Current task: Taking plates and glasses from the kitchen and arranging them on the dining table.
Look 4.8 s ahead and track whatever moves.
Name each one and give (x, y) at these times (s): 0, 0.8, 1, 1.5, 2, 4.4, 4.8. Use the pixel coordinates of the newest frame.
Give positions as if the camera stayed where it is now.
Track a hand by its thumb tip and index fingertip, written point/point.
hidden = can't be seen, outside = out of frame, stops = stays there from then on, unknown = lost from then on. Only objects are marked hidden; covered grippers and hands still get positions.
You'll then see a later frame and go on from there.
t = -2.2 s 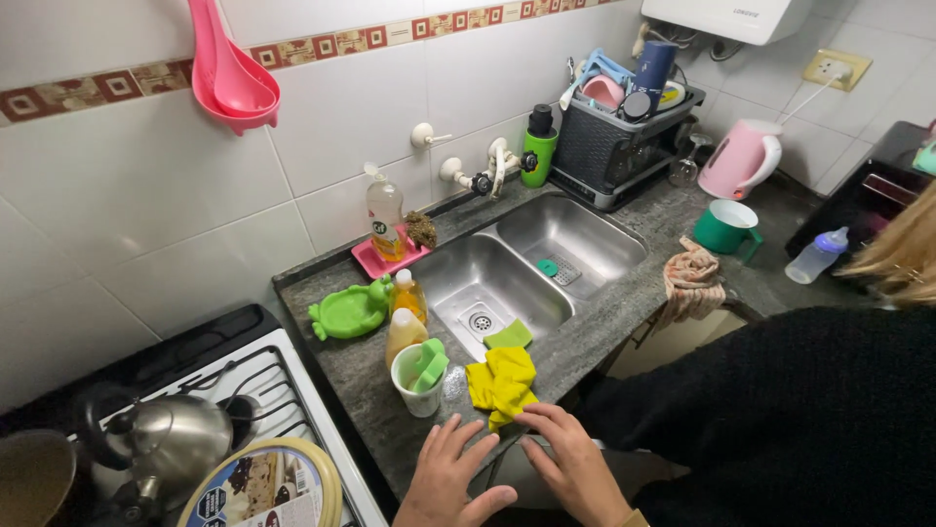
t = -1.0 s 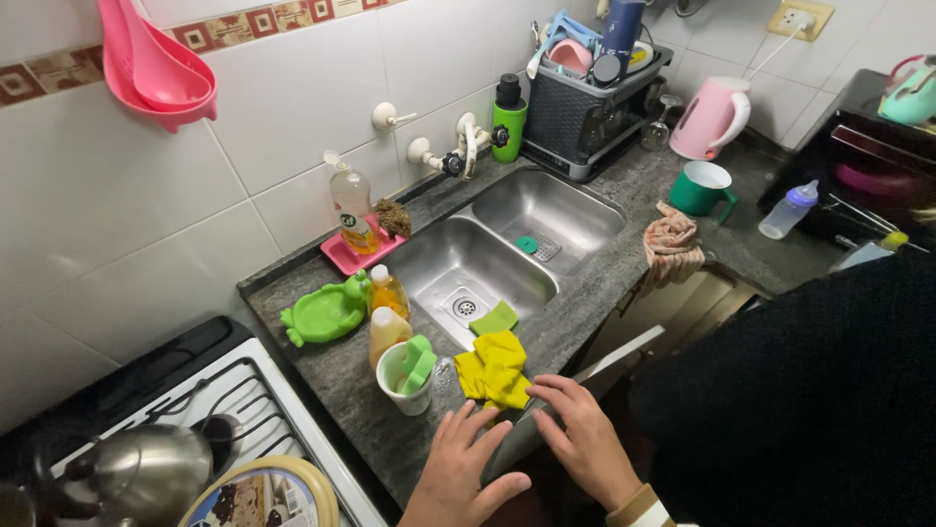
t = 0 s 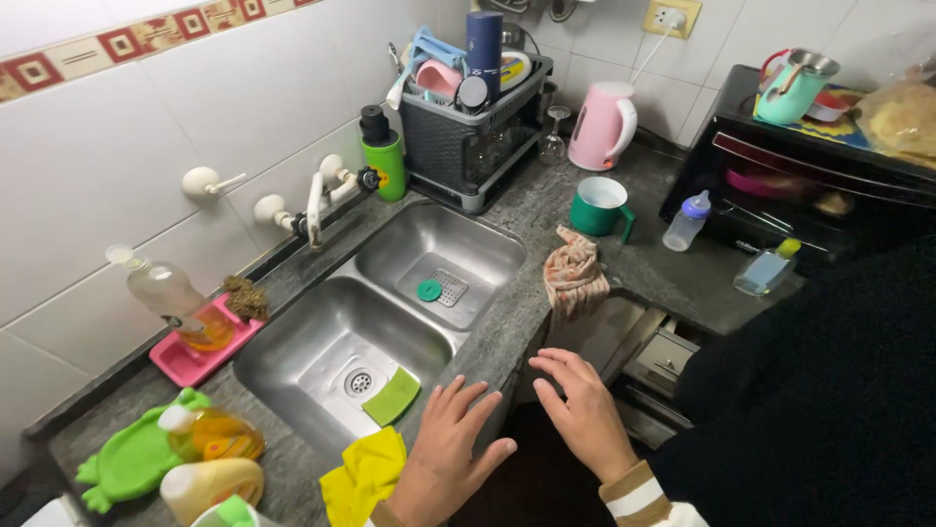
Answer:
clear drinking glass: hidden hidden hidden hidden (505, 141) (446, 385) (446, 395)
left hand: (508, 448)/(493, 396) (514, 235)/(501, 208) (505, 229)/(488, 207) (502, 248)/(476, 239) (520, 231)/(498, 225) (474, 373)/(418, 401) (479, 384)/(416, 413)
right hand: (540, 385)/(535, 363) (530, 197)/(525, 189) (518, 178)/(513, 168) (472, 169)/(476, 147) (494, 150)/(505, 131) (511, 156)/(500, 175) (492, 216)/(477, 250)

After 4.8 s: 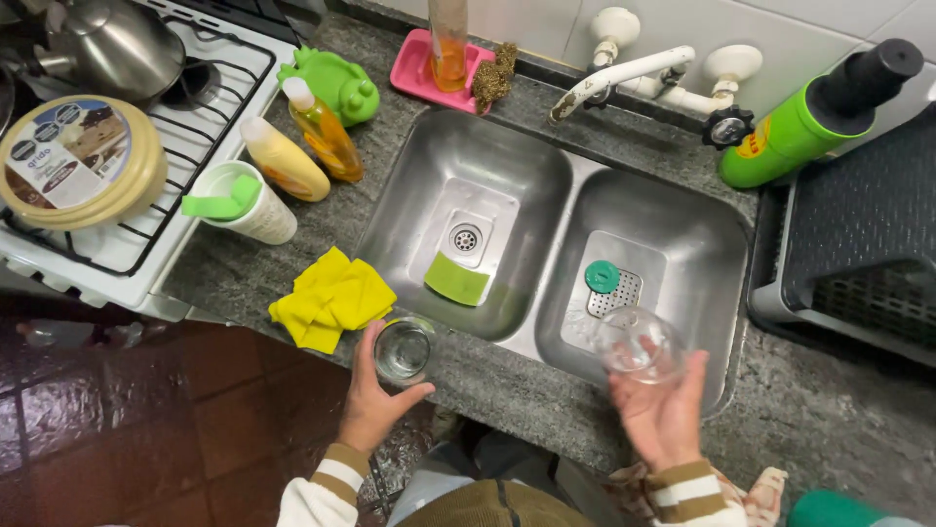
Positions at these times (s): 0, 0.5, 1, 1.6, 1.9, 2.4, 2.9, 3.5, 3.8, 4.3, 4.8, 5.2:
clear rounded drinking glass: (638, 346) (490, 383) (466, 376) (473, 373) (473, 373) (473, 373) (473, 373) (473, 373) (473, 373) (473, 373) hidden hidden
clear glass with yellow logo: hidden hidden hidden hidden hidden hidden hidden (755, 366) (538, 510) outside outside outside
left hand: (430, 389)/(373, 322) (483, 443)/(487, 407) (465, 427)/(466, 408) (550, 442)/(557, 396) (774, 475)/(784, 390) (742, 463)/(738, 400) (712, 449)/(699, 406) (662, 509)/(652, 424) outside/(495, 453) outside outside outside
right hand: (715, 352)/(650, 334) (541, 346)/(492, 354) (537, 370)/(531, 362) (699, 362)/(685, 347) (834, 367)/(835, 353) (856, 283)/(876, 280) (876, 286)/(926, 277) (825, 399)/(749, 373) (612, 446)/(545, 423) outside outside outside

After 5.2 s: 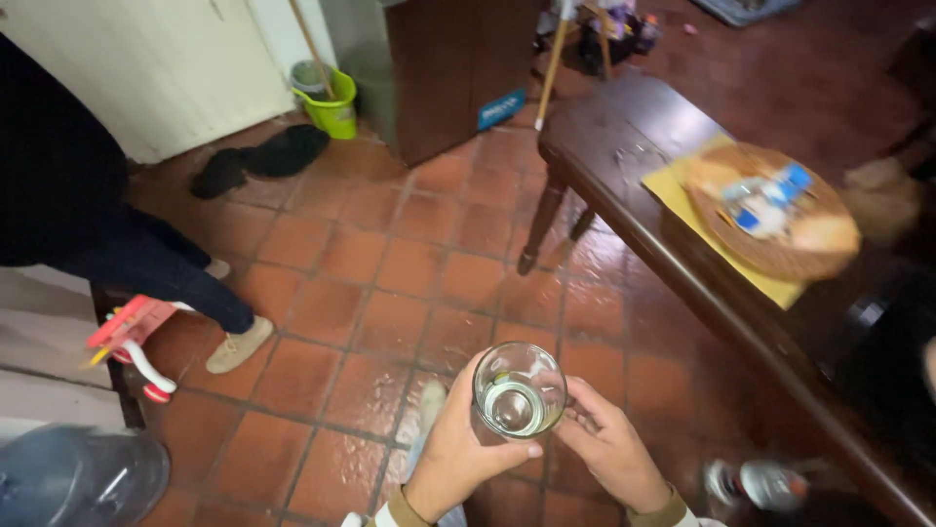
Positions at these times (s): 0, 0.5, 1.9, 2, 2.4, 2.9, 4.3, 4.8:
clear glass with yellow logo: (516, 394) (438, 139) outside outside outside outside outside outside
left hand: (534, 450)/(497, 350) (441, 149)/(421, 108) outside outside outside outside outside outside
right hand: (551, 419)/(538, 378) (463, 165)/(457, 150) outside outside outside outside outside outside

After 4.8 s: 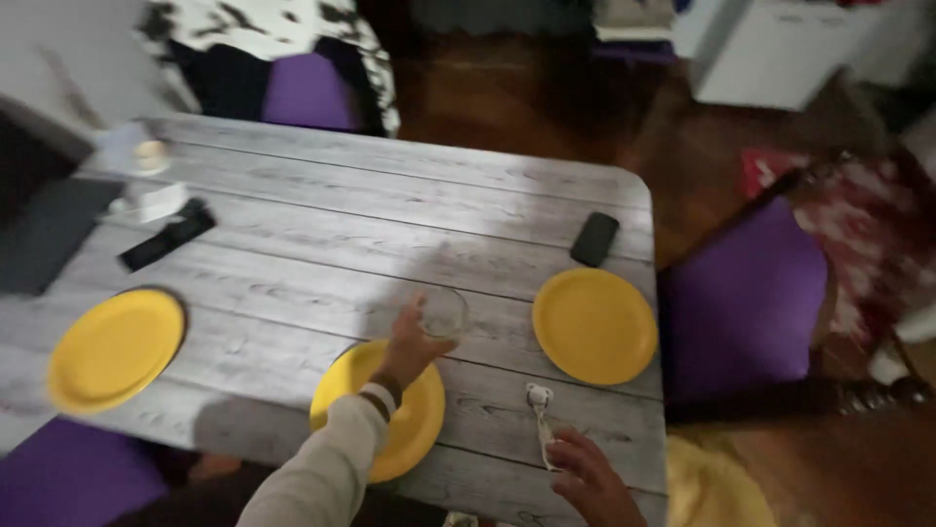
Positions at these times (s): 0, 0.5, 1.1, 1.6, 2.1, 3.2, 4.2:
left hand: (457, 345)/(430, 295) (459, 318)/(414, 279) outside outside outside unknown
right hand: (567, 465)/(555, 445) (607, 497)/(603, 476) outside outside outside unknown

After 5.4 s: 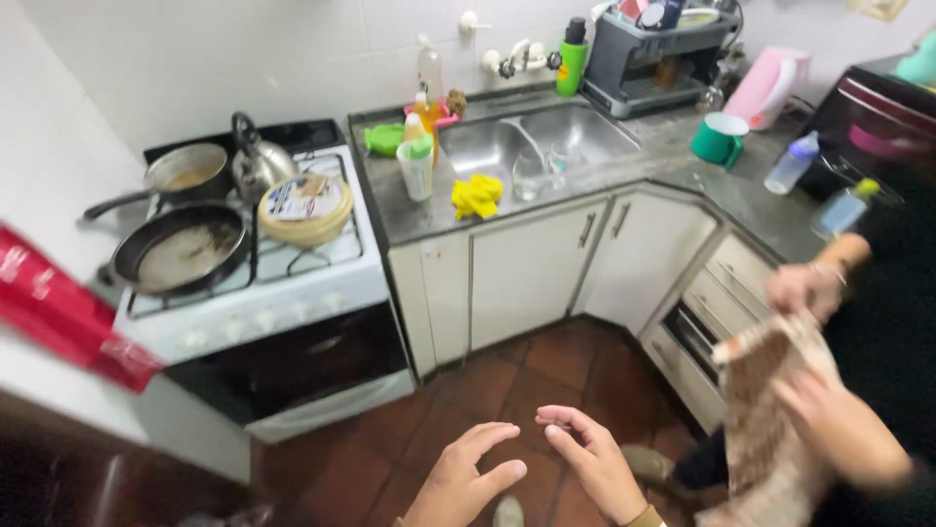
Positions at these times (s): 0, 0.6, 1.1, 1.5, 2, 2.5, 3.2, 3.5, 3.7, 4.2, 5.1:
clear drinking glass: (528, 176) (528, 176) (528, 171) (528, 168) (459, 239) outside hidden hidden hidden hidden hidden
left hand: (519, 472)/(516, 433) (521, 211)/(518, 196) (532, 170)/(528, 151) (534, 160)/(521, 157) (477, 219)/(432, 203) outside unknown
right hand: (553, 433)/(541, 415) (547, 238)/(541, 236) (558, 199)/(554, 199) (555, 165)/(548, 165) (461, 209)/(445, 232) outside unknown

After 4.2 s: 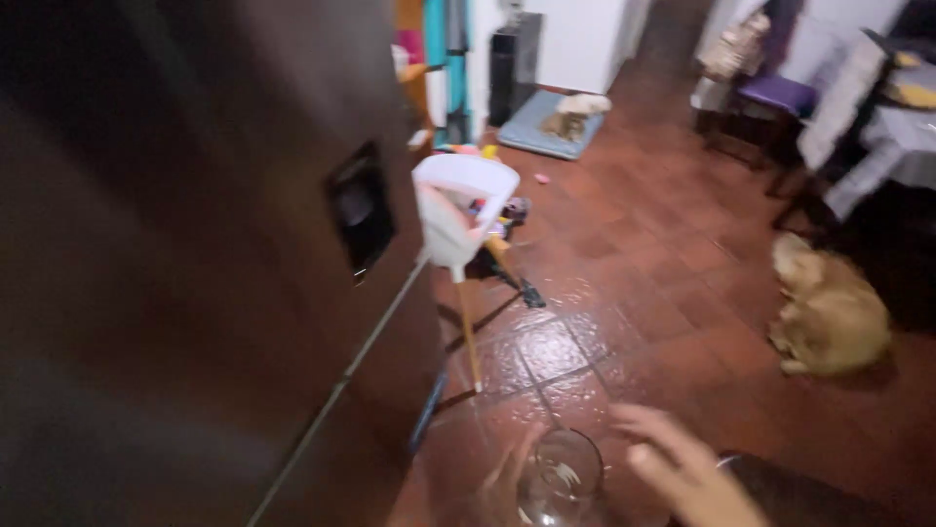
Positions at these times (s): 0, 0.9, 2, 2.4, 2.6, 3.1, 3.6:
clear drinking glass: (559, 479) (707, 192) (814, 54) (849, 30) (876, 19) outside outside
left hand: (551, 493)/(534, 426) (694, 214)/(703, 183) (808, 65)/(810, 56) (842, 37)/(851, 33) (861, 37)/(874, 31) (925, 46)/outside outside
right hand: (643, 452)/(627, 411) (730, 220)/(718, 225) (824, 81)/(820, 90) (855, 56)/(861, 61) (863, 39)/(886, 42) (922, 49)/outside outside

